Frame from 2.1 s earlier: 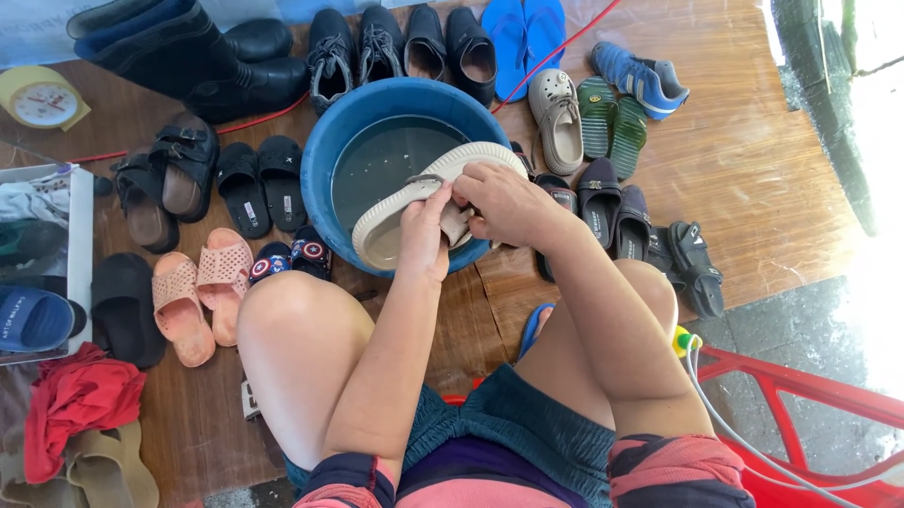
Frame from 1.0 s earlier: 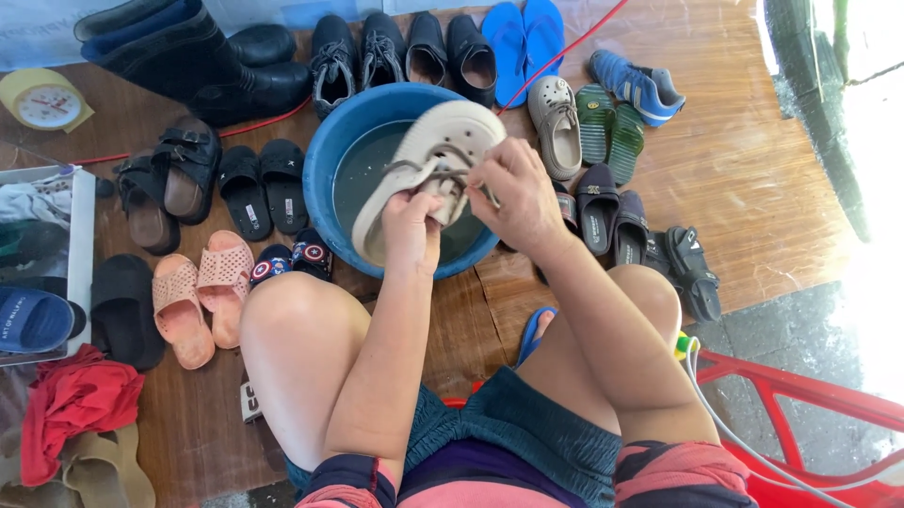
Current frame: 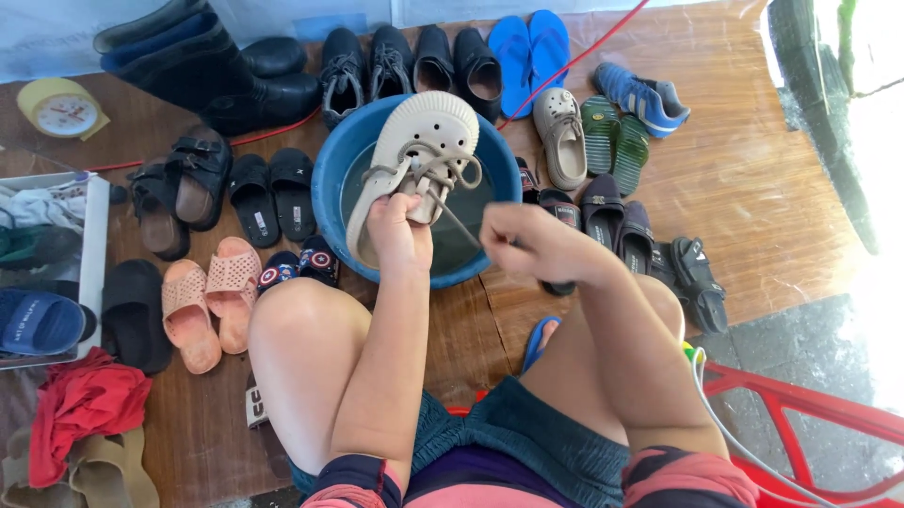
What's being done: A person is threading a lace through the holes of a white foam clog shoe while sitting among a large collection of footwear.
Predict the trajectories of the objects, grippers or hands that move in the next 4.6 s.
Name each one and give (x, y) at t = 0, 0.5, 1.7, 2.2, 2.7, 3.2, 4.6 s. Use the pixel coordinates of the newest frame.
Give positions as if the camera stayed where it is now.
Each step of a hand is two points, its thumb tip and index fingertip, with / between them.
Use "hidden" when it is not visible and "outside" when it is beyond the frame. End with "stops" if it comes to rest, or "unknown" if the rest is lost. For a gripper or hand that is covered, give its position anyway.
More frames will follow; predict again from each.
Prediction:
off-white foam clog: (417, 169) (426, 145) (480, 213) (459, 204) (453, 202) (449, 202) (446, 191)
gray-brown shoelace: (441, 181) (563, 276) (483, 183) (502, 134) (495, 138) (487, 142) (480, 139)
left hand: (421, 189)/(406, 183) (415, 192)/(399, 158) (455, 204)/(460, 172) (455, 211)/(462, 178) (453, 215)/(462, 179) (451, 213)/(457, 178) (455, 222)/(453, 183)
right hand: (489, 247)/(501, 251) (813, 431)/(762, 437) (521, 164)/(490, 161) (484, 183)/(486, 197) (474, 190)/(485, 203) (469, 195)/(479, 211) (460, 200)/(466, 211)

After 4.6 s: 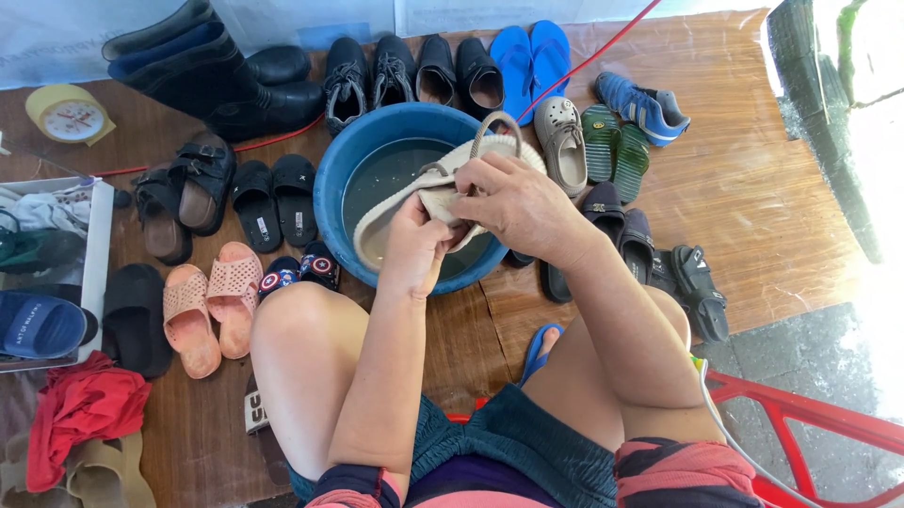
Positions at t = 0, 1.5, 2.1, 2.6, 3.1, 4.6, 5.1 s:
off-white foam clog: (445, 195) (428, 197) (388, 191) (391, 182) (391, 186) (388, 150) (421, 165)
gray-brown shoelace: (479, 144) (456, 174) (434, 173) (437, 168) (427, 174) (563, 163) (520, 200)
left hand: (455, 226)/(452, 188) (448, 219)/(440, 184) (430, 214)/(422, 174) (427, 213)/(422, 176) (419, 212)/(416, 179) (366, 185)/(362, 162) (406, 186)/(403, 170)
right hand: (459, 204)/(465, 214) (465, 221)/(471, 226) (458, 211)/(463, 219) (450, 217)/(463, 222) (443, 223)/(448, 219) (782, 152)/(768, 169) (726, 121)/(699, 144)

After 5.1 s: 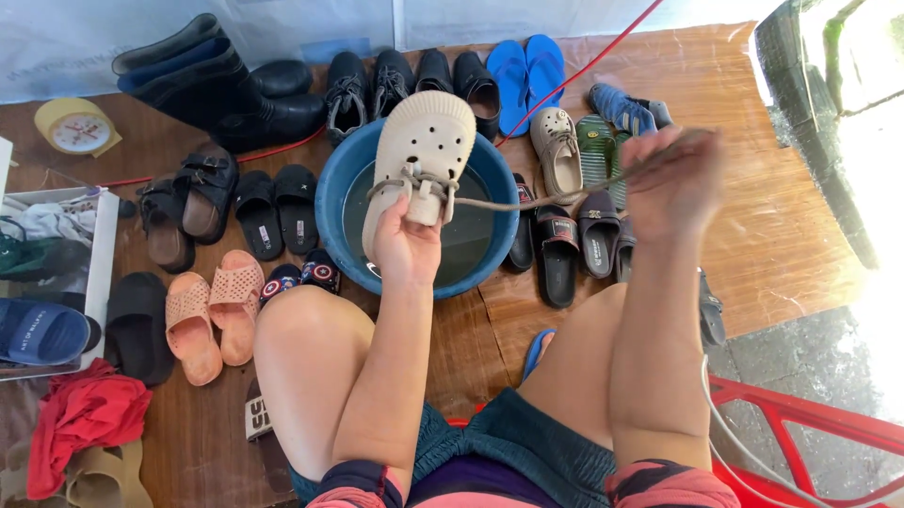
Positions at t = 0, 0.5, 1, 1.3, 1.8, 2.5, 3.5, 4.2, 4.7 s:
off-white foam clog: (420, 172) (437, 167) (429, 167) (434, 167) (434, 178) (443, 186) (445, 189) (446, 189) (440, 196)
gray-brown shoelace: (516, 205) (458, 198) (462, 194) (456, 194) (459, 202) (475, 196) (476, 196) (472, 197) (463, 193)
left hand: (406, 192)/(402, 177) (426, 192)/(421, 184) (469, 227)/(432, 182) (442, 208)/(422, 186) (446, 211)/(424, 177) (476, 228)/(463, 203) (443, 207)/(456, 201) (442, 200)/(458, 198) (461, 212)/(470, 218)
right hand: (711, 128)/(685, 149) (462, 217)/(473, 225) (480, 210)/(491, 232) (467, 223)/(480, 243) (484, 212)/(488, 212) (490, 202)/(485, 196) (493, 202)/(493, 199) (484, 210)/(486, 205) (491, 207)/(486, 210)

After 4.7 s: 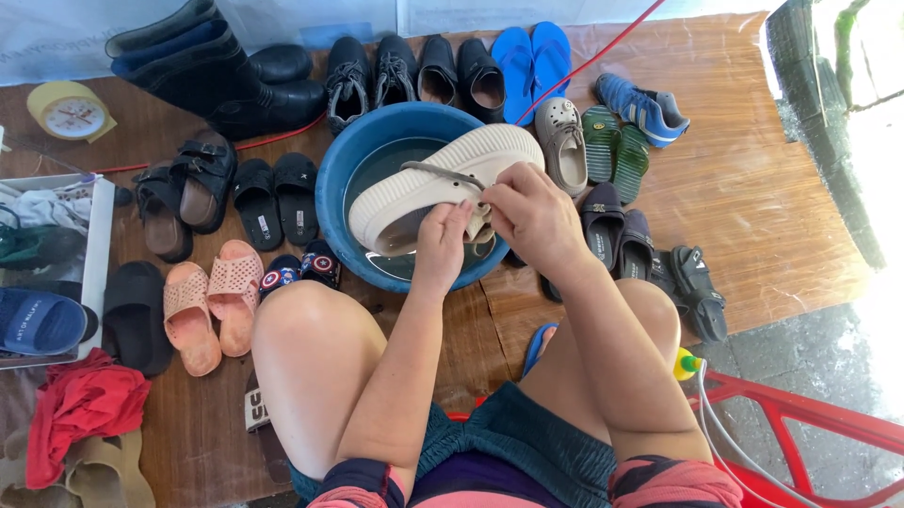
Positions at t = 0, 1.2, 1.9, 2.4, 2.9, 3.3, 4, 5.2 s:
off-white foam clog: (444, 186) (447, 188) (446, 194) (433, 174) (448, 177) (437, 173) (452, 155) (434, 152)
gray-brown shoelace: (469, 183) (450, 180) (445, 182) (459, 177) (464, 183) (448, 186) (442, 194) (434, 212)
left hand: (465, 203)/(474, 210) (448, 198)/(464, 209) (445, 191)/(461, 208) (427, 180)/(449, 198) (448, 195)/(465, 199) (411, 193)/(429, 189) (395, 183)/(421, 169) (403, 187)/(406, 204)
right hand: (497, 199)/(492, 202) (475, 204)/(457, 212) (458, 213)/(453, 207) (456, 207)/(474, 194) (474, 212)/(480, 212) (459, 243)/(463, 244) (494, 241)/(499, 214) (457, 283)/(481, 304)

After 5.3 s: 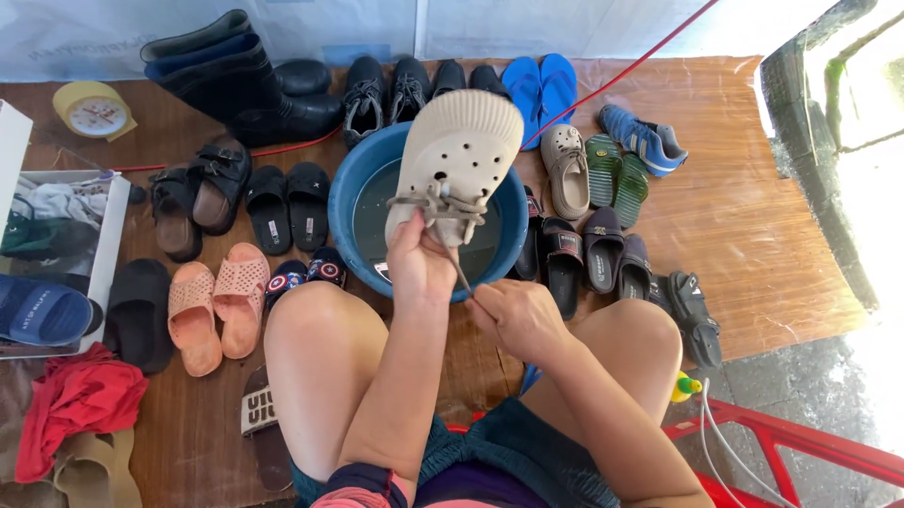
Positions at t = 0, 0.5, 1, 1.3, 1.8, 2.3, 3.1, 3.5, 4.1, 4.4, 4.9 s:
off-white foam clog: (452, 175) (448, 181) (471, 200) (477, 209) (478, 227) (488, 207) (462, 199) (463, 199) (459, 174) (458, 175) (460, 190)
gray-brown shoelace: (449, 229) (449, 259) (477, 213) (464, 203) (510, 194) (574, 176) (473, 201) (471, 205) (476, 182) (475, 184) (471, 200)
left hand: (413, 202)/(416, 213) (416, 200)/(416, 202) (467, 221)/(465, 209) (488, 241)/(483, 224) (511, 231)/(490, 239) (498, 205)/(495, 201) (485, 184)/(480, 191) (482, 186)/(480, 188) (476, 175)/(477, 161) (471, 178)/(478, 163) (471, 182)/(478, 180)
right hand: (472, 301)/(495, 319) (477, 337)/(507, 353) (503, 236)/(514, 217) (476, 204)/(479, 201) (520, 172)/(526, 138) (724, 126)/(716, 102) (500, 189)/(486, 184) (487, 184)/(485, 191) (504, 176)/(499, 174) (502, 179)/(495, 180) (493, 179)/(495, 193)

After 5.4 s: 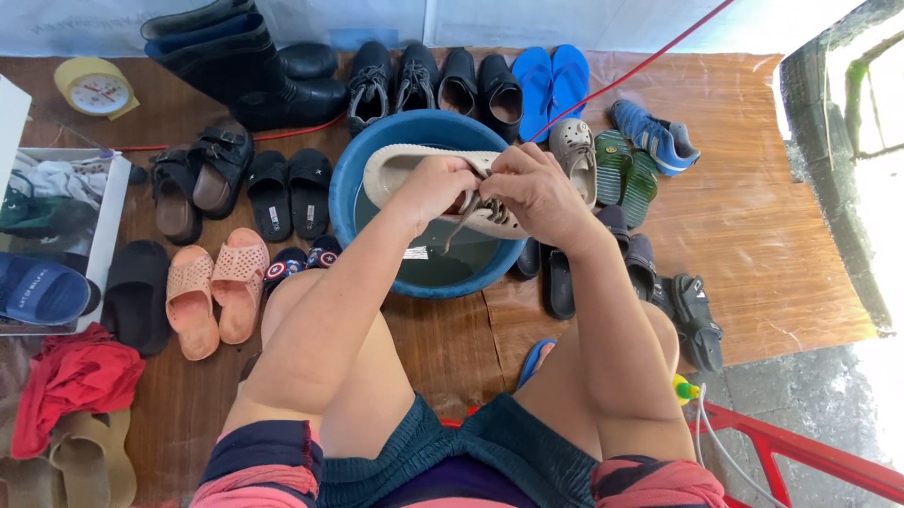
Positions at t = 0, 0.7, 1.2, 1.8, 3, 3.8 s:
off-white foam clog: (459, 188) (465, 190) (454, 177) (454, 179) (453, 173) (456, 144)
gray-brown shoelace: (477, 202) (492, 214) (490, 211) (487, 215) (488, 220) (481, 166)
left hand: (476, 184)/(485, 184) (479, 224)/(482, 197) (476, 222)/(474, 193) (470, 220)/(468, 201) (468, 220)/(472, 196) (468, 177)/(461, 128)
right hand: (490, 191)/(491, 198) (493, 195)/(488, 204) (491, 201)/(494, 204) (490, 205)/(492, 210) (483, 216)/(485, 215) (494, 174)/(489, 168)

